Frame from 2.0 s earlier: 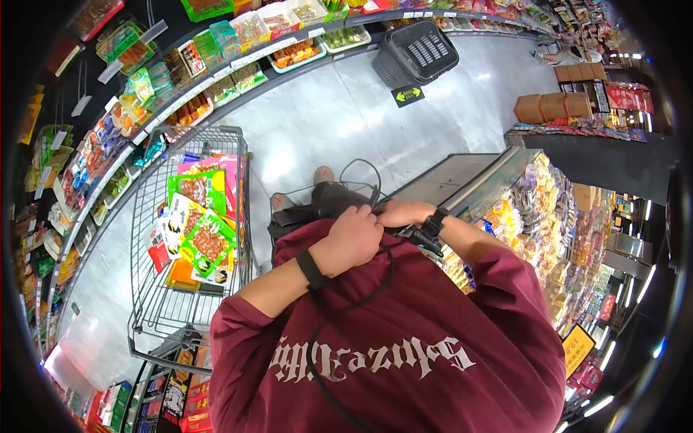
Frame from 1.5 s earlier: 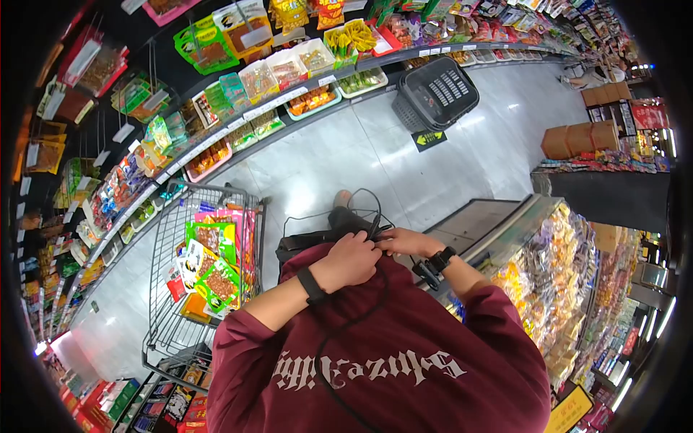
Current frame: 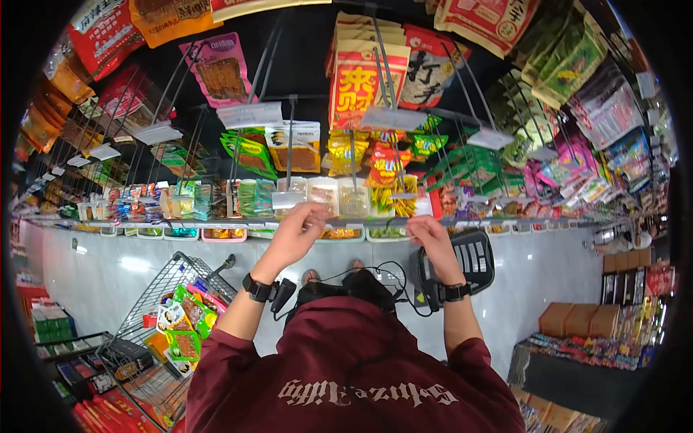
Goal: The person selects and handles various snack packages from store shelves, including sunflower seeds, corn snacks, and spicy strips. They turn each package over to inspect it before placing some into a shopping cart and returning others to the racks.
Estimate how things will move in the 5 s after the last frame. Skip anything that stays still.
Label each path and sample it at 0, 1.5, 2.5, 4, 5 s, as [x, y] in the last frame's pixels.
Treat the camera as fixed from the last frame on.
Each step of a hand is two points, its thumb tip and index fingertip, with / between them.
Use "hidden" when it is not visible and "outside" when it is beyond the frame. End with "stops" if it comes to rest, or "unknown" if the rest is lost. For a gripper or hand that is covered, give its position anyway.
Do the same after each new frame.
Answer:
red and tan sunflower seed bag with yellow characters: [368, 87] [365, 211] [216, 349] [196, 316] [200, 311]
left hand: [320, 225]/[323, 211] [360, 238]/[335, 209] [206, 382]/[201, 373] [189, 348]/[193, 349] [252, 287]/[248, 298]
right hand: [415, 225]/[410, 224] [392, 226]/[386, 204] [200, 367]/[194, 351] [201, 329]/[202, 327] [397, 255]/[405, 277]

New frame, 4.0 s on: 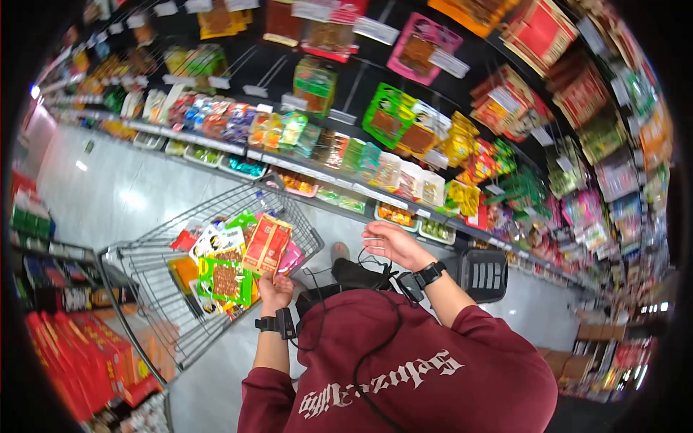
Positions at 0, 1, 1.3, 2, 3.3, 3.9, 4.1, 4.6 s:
red and tan sunflower seed bag with yellow characters: hidden [505, 103] [505, 103] [502, 104] [486, 205] [371, 318] [356, 329] [332, 303]
left hand: [270, 271]/[274, 273] [394, 214]/[391, 222] [459, 168]/[456, 174] [504, 111]/[488, 95] [500, 211]/[490, 206] [408, 351]/[427, 316] [396, 358]/[407, 323] [361, 334]/[352, 322]
right hand: [373, 227]/[367, 229] [501, 219]/[503, 234] [517, 203]/[518, 213] [514, 123]/[514, 117] [529, 218]/[516, 201] [436, 319]/[409, 304] [417, 329]/[386, 323] [374, 302]/[339, 296]

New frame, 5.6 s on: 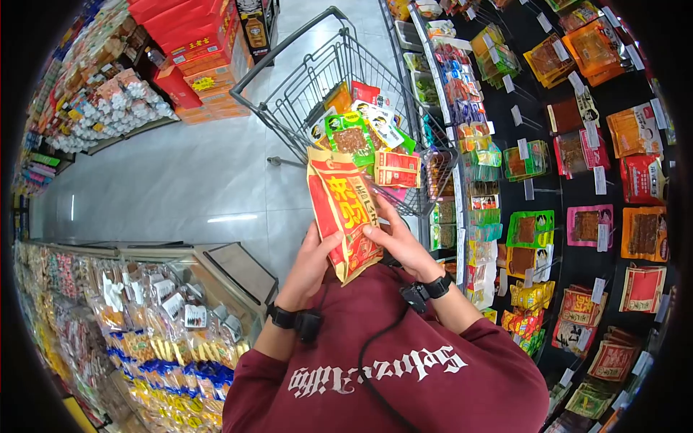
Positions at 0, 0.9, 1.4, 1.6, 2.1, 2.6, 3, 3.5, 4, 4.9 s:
red and tan sunflower seed bag with yellow characters: [345, 214] [365, 162] [373, 153] stops
red and tan sunflower seed bag with yellow characters: [581, 306] [581, 306] [581, 306] [581, 306] [581, 306] [581, 306] [581, 306] [581, 306] [583, 307] [571, 340]
left hand: [338, 232]/[338, 213] [373, 126]/[380, 138] [360, 122]/[352, 126] [333, 144]/[317, 147] [384, 211]/[366, 209] [460, 315]/[451, 313] [492, 295]/[486, 293] [563, 301]/[559, 303] [577, 304]/[582, 289] [567, 341]/[578, 319]
right hand: [367, 226]/[380, 199] [414, 142]/[414, 143] [434, 179]/[430, 179] [423, 223]/[418, 228] [424, 324]/[414, 336] [444, 391]/[435, 400] [488, 377]/[481, 386] [550, 340]/[548, 342] [572, 320]/[574, 323] [562, 355]/[564, 356]

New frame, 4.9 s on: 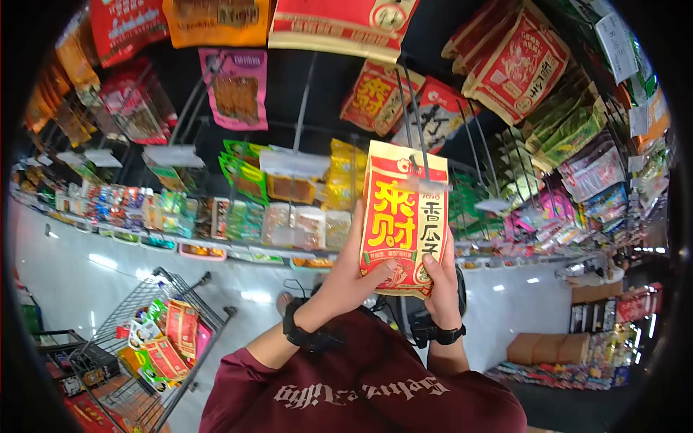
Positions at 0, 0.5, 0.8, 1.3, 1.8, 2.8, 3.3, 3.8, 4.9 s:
red and tan sunflower seed bag with yellow characters: [404, 220] [396, 281] [395, 303] [358, 359] [262, 420] [184, 396] [157, 367] stops
left hand: [391, 262]/[359, 204] [382, 329]/[364, 278] [398, 362]/[377, 321] [372, 409]/[352, 388] outside outside/[163, 432] [133, 406]/[134, 399] [142, 419]/[146, 417] outside
right hand: [425, 256]/[439, 223] [412, 321]/[425, 287] [427, 346]/[428, 315] [407, 403]/[403, 372] outside [168, 431]/[163, 412] [137, 394]/[135, 379] outside/[180, 426] outside

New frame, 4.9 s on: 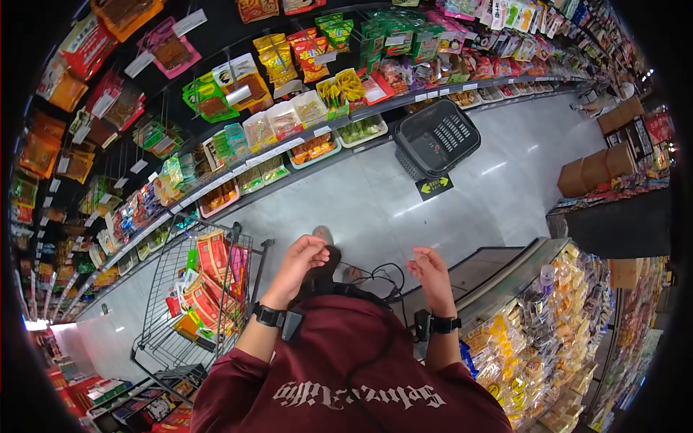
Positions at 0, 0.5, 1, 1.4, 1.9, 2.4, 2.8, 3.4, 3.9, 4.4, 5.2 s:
clear and red seed pouch with black characters: [304, 5] [304, 5] [304, 5] [304, 5] outside outside [339, 7] [338, 44] [361, 87] [366, 103] [366, 82]
left hand: [318, 245]/[325, 245] [298, 129]/[302, 130] [290, 59]/[293, 60] [293, 3]/[285, 4] outside outside outside/[316, 2] [317, 44]/[313, 46] [358, 93]/[349, 90] [373, 101]/[362, 102] [399, 73]/[377, 85]
right hand: [419, 257]/[414, 251] [417, 140]/[415, 137] [354, 44]/[350, 46] outside outside outside outside [359, 28]/[354, 25] [391, 72]/[381, 66] [396, 77]/[386, 76] [391, 39]/[380, 51]

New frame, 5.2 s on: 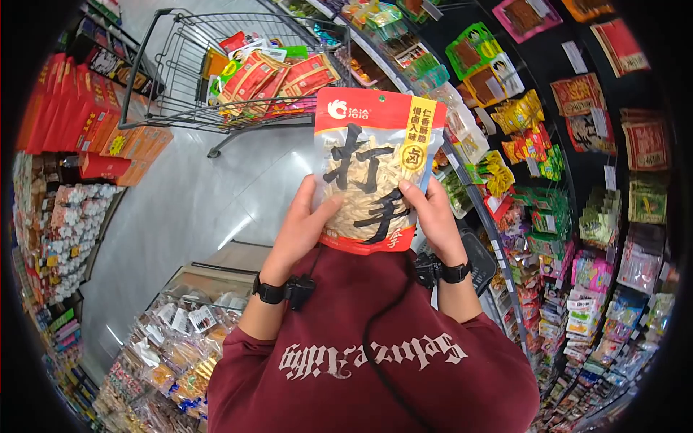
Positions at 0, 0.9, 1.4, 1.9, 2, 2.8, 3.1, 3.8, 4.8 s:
clear and red seed pouch with black characters: [374, 171] [337, 47] [321, 33] [255, 52] [248, 57] hidden hidden hidden hidden
left hand: [342, 199]/[341, 182] [292, 59]/[311, 66] [297, 48]/[302, 53] [247, 59]/[251, 61] [246, 62]/[251, 64] [339, 54]/[341, 57] [383, 88]/[384, 91] [471, 134]/[472, 138] [544, 119]/[544, 121]
right hand: [403, 185]/[397, 177] [358, 89]/[353, 83] [352, 55]/[350, 52] [325, 30]/[324, 31] [327, 32]/[327, 33] [420, 124]/[419, 120] [462, 185]/[459, 178] [502, 223]/[500, 217] [577, 161]/[575, 158]

